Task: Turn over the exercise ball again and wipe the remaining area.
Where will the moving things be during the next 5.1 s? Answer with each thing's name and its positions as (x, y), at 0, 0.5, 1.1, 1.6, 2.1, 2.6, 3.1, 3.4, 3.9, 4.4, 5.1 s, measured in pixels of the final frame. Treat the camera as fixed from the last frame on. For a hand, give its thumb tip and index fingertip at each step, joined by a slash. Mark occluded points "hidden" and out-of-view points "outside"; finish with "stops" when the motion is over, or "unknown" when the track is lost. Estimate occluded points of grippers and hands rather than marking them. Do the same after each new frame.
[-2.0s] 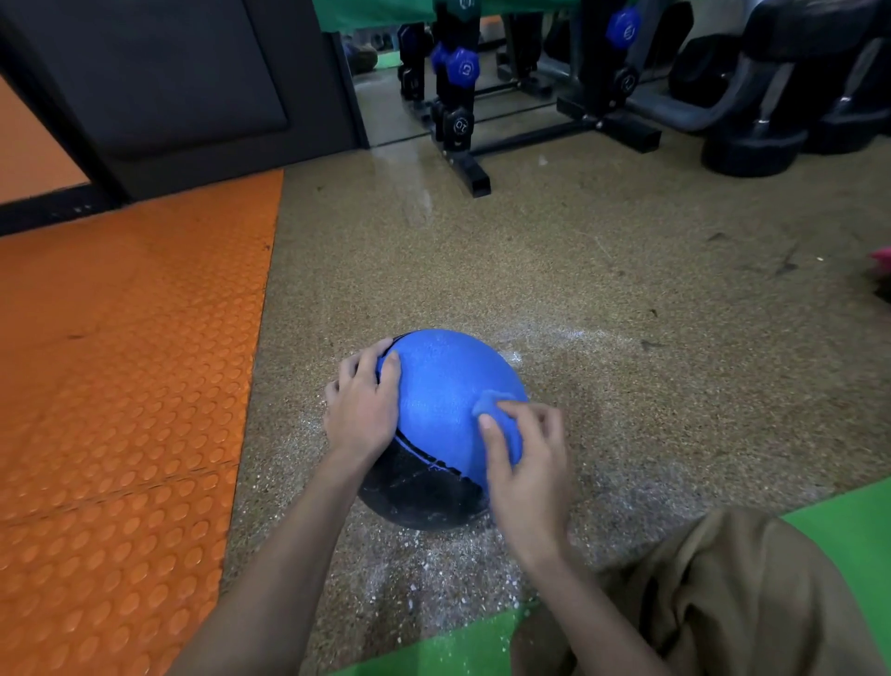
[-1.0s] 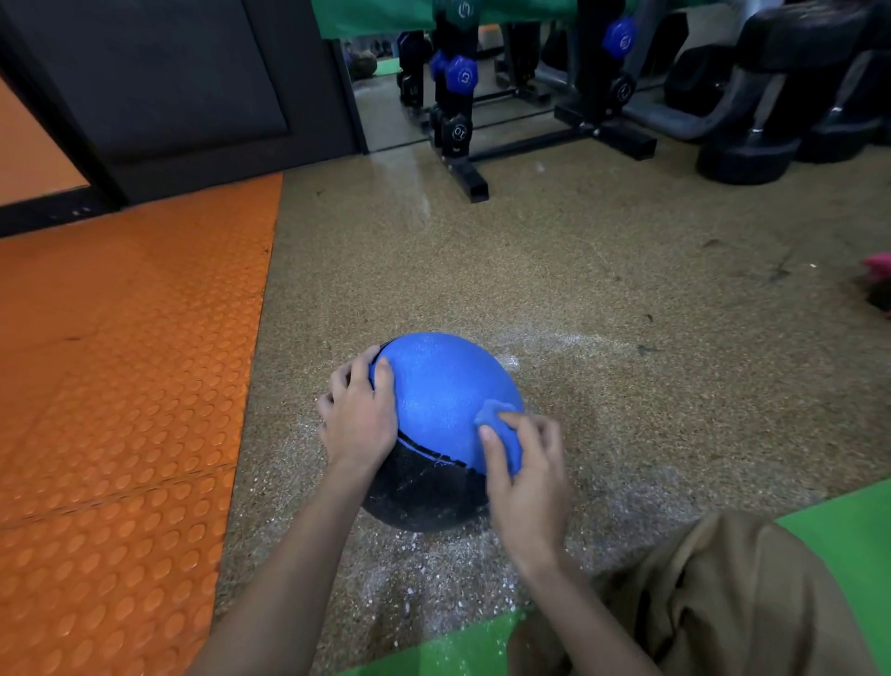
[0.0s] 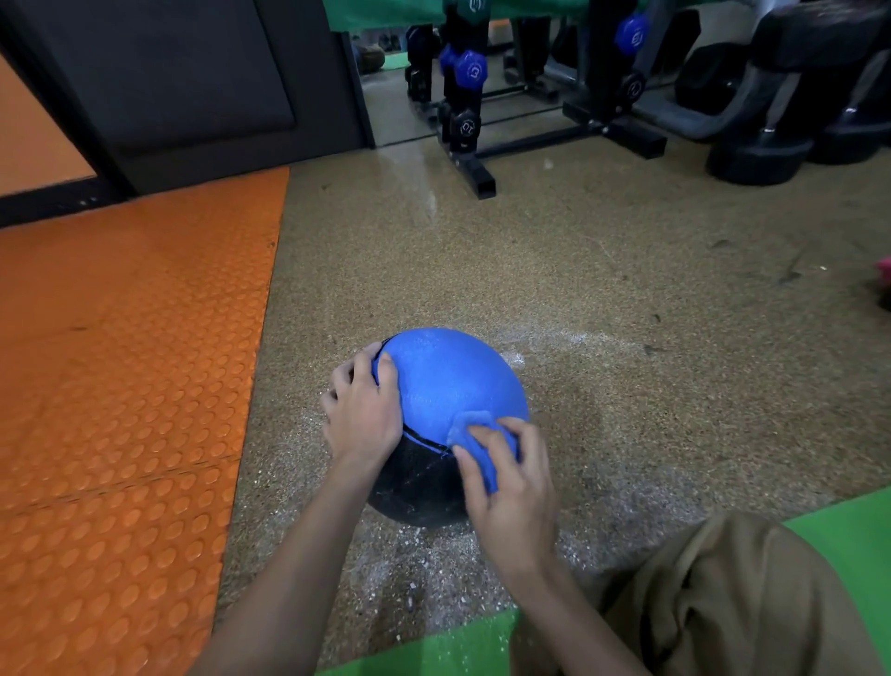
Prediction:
blue cleaning cloth: (477, 439) (488, 431) (511, 421) (513, 421) (517, 421) (513, 423) (515, 423) (518, 425) (519, 423) (518, 424) (501, 417)
left hand: (382, 353)/(380, 338) (383, 359)/(381, 342) (372, 358)/(372, 344) (376, 363)/(372, 345) (376, 359)/(371, 345) (375, 365)/(370, 349) (372, 368)/(366, 349) (375, 368)/(368, 352) (373, 371)/(366, 354) (371, 373)/(364, 355) (366, 383)/(358, 359)
right hand: (464, 440)/(474, 429) (477, 430)/(484, 421) (501, 415)/(504, 407) (503, 415)/(507, 404) (507, 416)/(510, 405) (502, 419)/(506, 406) (504, 419)/(508, 408) (506, 418)/(510, 407) (506, 418)/(511, 407) (507, 416)/(513, 406) (490, 411)/(495, 406)

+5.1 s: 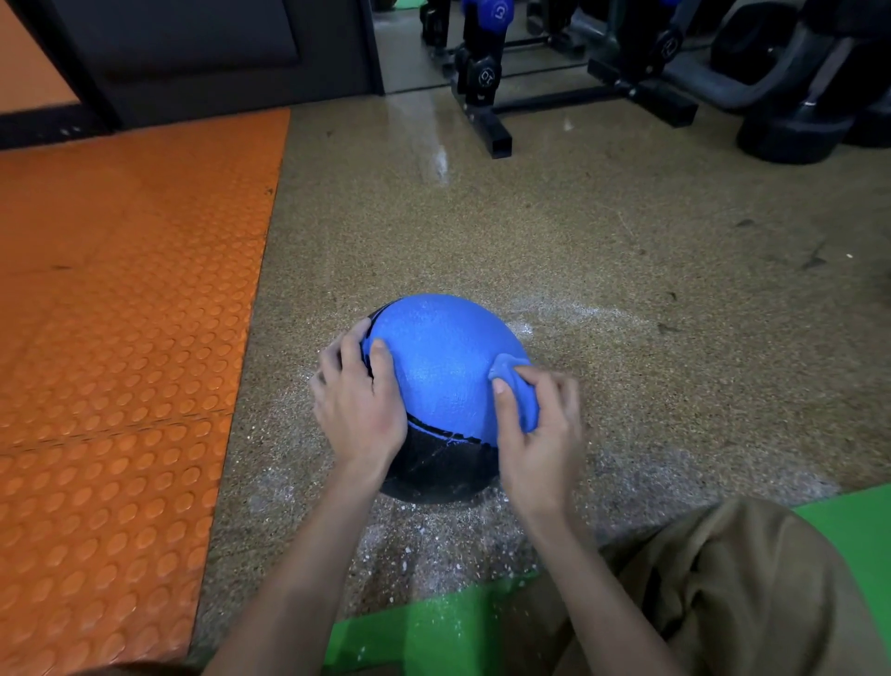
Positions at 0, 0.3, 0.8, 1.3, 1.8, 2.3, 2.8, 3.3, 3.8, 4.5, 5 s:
blue and black exercise ball: (440, 397) (442, 396) (444, 392) (450, 389) (447, 378) (443, 370) stops
blue cleaning cloth: (515, 387) (545, 395) (507, 390) (516, 389) (490, 394) (477, 397) (524, 391) (518, 371) (489, 363) (513, 309) (473, 333)
left hand: (372, 342)/(364, 317) (382, 337)/(370, 312) (389, 322)/(376, 300) (452, 333)/(407, 293) (450, 302)/(404, 281) (438, 286)/(392, 279) (462, 295)/(419, 267) (463, 295)/(395, 276) (466, 289)/(411, 266) (442, 300)/(403, 275) (442, 293)/(400, 269)
right hand: (505, 381)/(508, 376) (534, 373)/(533, 376) (495, 383)/(500, 374) (508, 384)/(510, 373) (477, 397)/(486, 380) (463, 401)/(467, 381) (520, 383)/(525, 374) (516, 360)/(522, 350) (477, 355)/(481, 342) (508, 280)/(517, 274) (466, 327)/(472, 317)

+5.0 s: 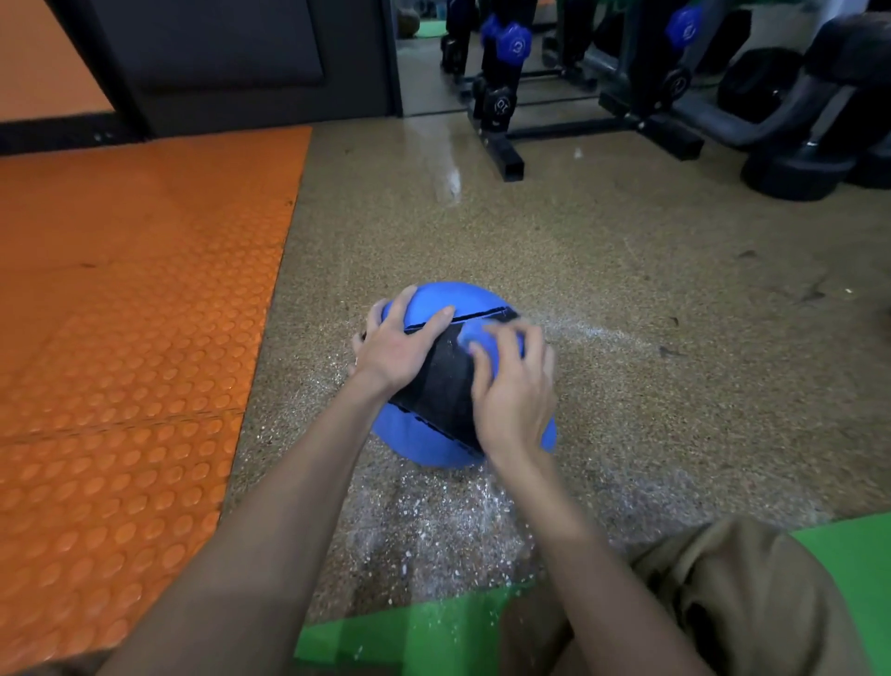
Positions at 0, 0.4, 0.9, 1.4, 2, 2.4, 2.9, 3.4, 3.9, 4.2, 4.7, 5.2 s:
blue and black exercise ball: (451, 375) (436, 375) (371, 418) (337, 440) (340, 433) (342, 433) (342, 434) (340, 447) (342, 458) (351, 462) (359, 466) (364, 458)
blue cleaning cloth: (483, 344) (441, 467) (495, 465) (332, 431) (438, 440) (413, 402) (441, 425) (394, 423) (416, 412) (423, 420) (405, 425) (425, 412)
left hand: (455, 306)/(416, 282) (419, 309)/(394, 292) (340, 300)/(329, 313) (309, 345)/(313, 331) (304, 337)/(306, 319) (302, 338)/(313, 319) (296, 340)/(312, 321) (298, 363)/(308, 338) (323, 383)/(337, 348) (340, 395)/(350, 350) (351, 398)/(365, 360) (329, 385)/(319, 352)
right hand: (477, 339)/(482, 330) (430, 476)/(433, 452) (519, 407)/(522, 398) (312, 439)/(314, 416) (436, 407)/(436, 398) (412, 390)/(413, 383) (436, 400)/(438, 393) (393, 419)/(392, 405) (405, 393)/(407, 385) (403, 400)/(403, 392) (396, 423)/(398, 408) (416, 405)/(419, 393)

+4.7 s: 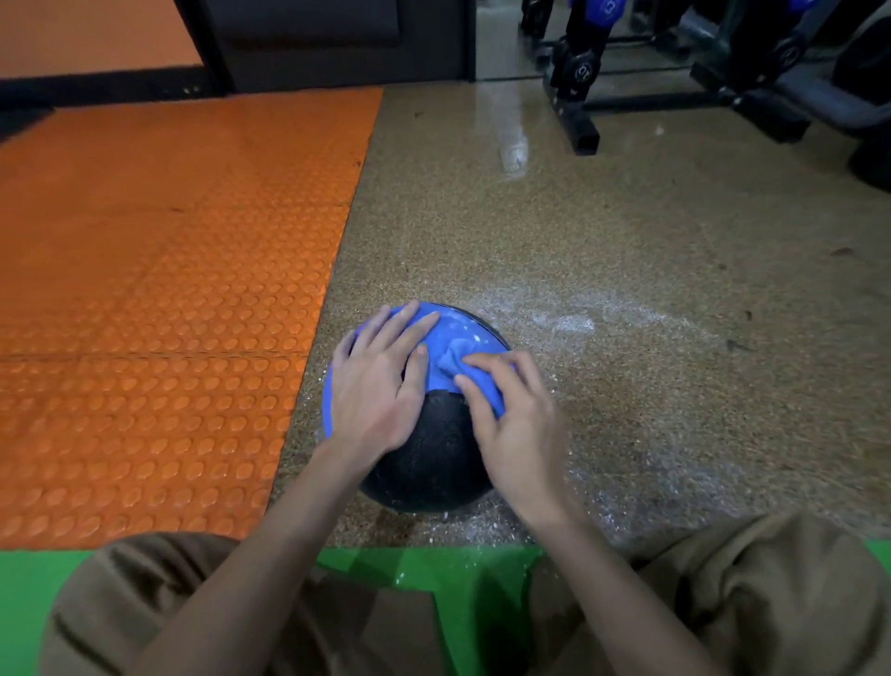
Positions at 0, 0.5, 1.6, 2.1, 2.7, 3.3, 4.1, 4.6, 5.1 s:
blue and black exercise ball: (422, 407) (424, 403) (431, 396) (432, 407) (440, 405) (445, 405) (436, 411) (437, 407) (443, 407)
blue cleaning cloth: (471, 374) (488, 366) (475, 388) (466, 359) (540, 385) (507, 334) (543, 416) (516, 378) (457, 314)
left hand: (423, 343)/(434, 312) (401, 330)/(391, 300) (411, 316)/(405, 290) (417, 337)/(414, 303) (440, 331)/(435, 297) (448, 337)/(442, 295) (393, 340)/(391, 309) (385, 335)/(389, 305) (374, 325)/(392, 309)
right hand: (463, 370)/(464, 358) (482, 357)/(483, 348) (463, 388)/(466, 375) (455, 351)/(461, 336) (526, 323)/(524, 325) (484, 297)/(487, 305) (543, 351)/(543, 352) (500, 360)/(504, 353) (443, 332)/(450, 301)

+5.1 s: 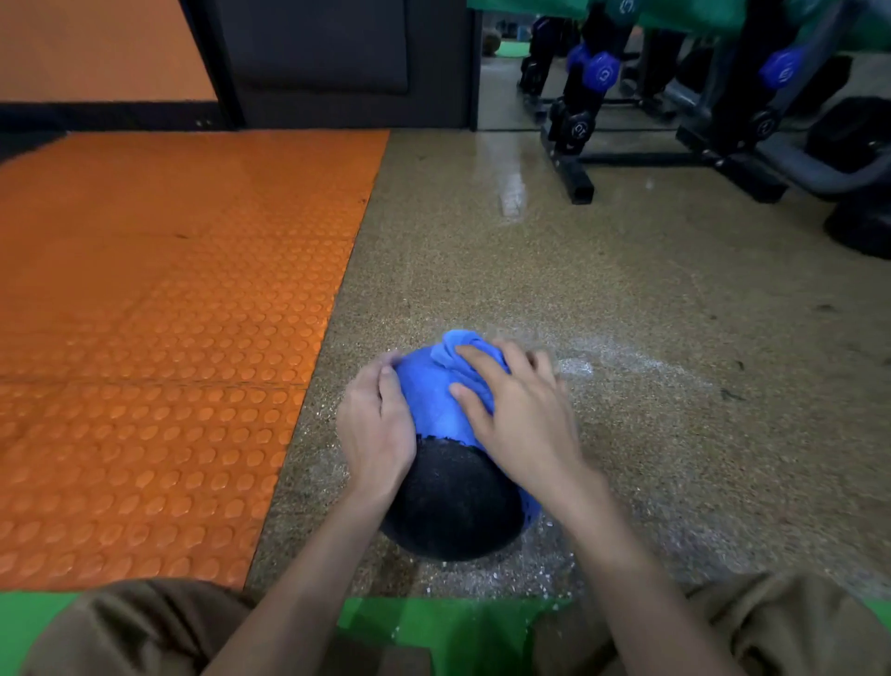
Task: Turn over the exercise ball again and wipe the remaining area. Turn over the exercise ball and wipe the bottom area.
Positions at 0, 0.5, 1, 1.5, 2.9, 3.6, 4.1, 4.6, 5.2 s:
blue and black exercise ball: (451, 452) (468, 461) (482, 448) (485, 456) (452, 415) (439, 421) (408, 433) (438, 426) (439, 442)
blue cleaning cloth: (469, 360) (484, 375) (472, 356) (466, 357) (537, 445) (534, 486) (547, 487) (524, 498) (537, 489)
left hand: (387, 367)/(403, 350) (418, 373)/(427, 352) (430, 358)/(431, 341) (434, 362)/(444, 342) (468, 321)/(467, 311) (417, 325)/(390, 321) (382, 326)/(344, 360) (449, 322)/(404, 334) (460, 356)/(418, 339)
right hand: (455, 377)/(462, 346) (481, 376)/(471, 358) (471, 341)/(461, 331) (464, 340)/(454, 331) (545, 414)/(546, 395) (557, 441)/(557, 423) (573, 435)/(573, 416) (543, 445)/(539, 432) (556, 438)/(549, 432)

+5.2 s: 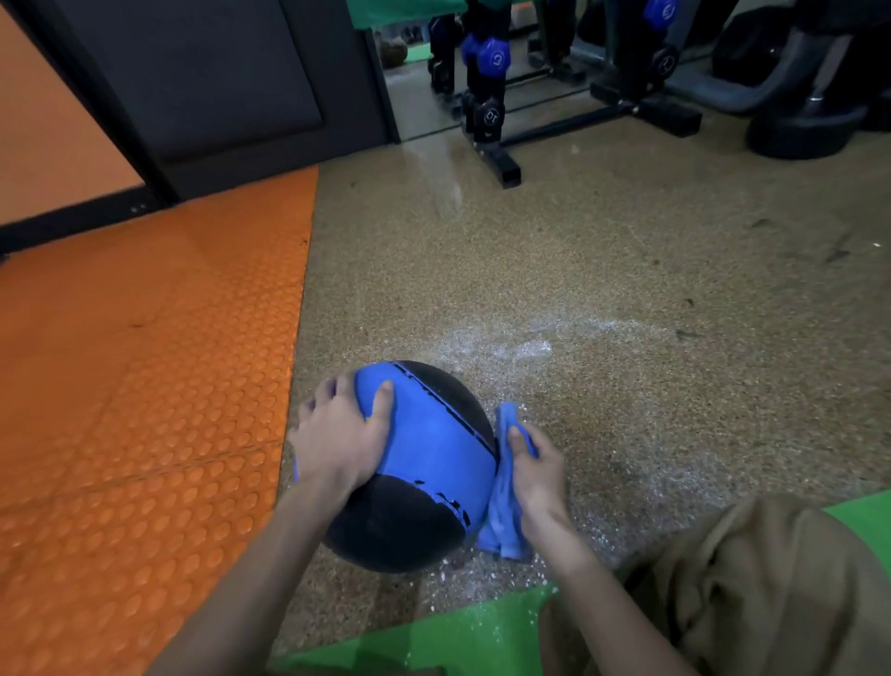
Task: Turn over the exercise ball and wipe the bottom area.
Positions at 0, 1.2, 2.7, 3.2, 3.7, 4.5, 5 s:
blue and black exercise ball: (395, 466) (395, 455) (413, 446) (414, 441) (422, 442) (406, 445) (407, 443)
blue cleaning cloth: (505, 482) (485, 437) (484, 416) (471, 413) (512, 441) (450, 430) (485, 432)
left hand: (390, 379)/(356, 371) (385, 361)/(390, 347) (403, 350)/(408, 340) (401, 343)/(402, 335) (412, 346)/(407, 334) (377, 352)/(381, 340) (379, 351)/(381, 339)
right hand: (513, 428)/(502, 425) (480, 400)/(471, 388) (488, 400)/(478, 389) (482, 411)/(471, 397) (516, 411)/(510, 399) (458, 438)/(447, 418) (488, 431)/(482, 413)

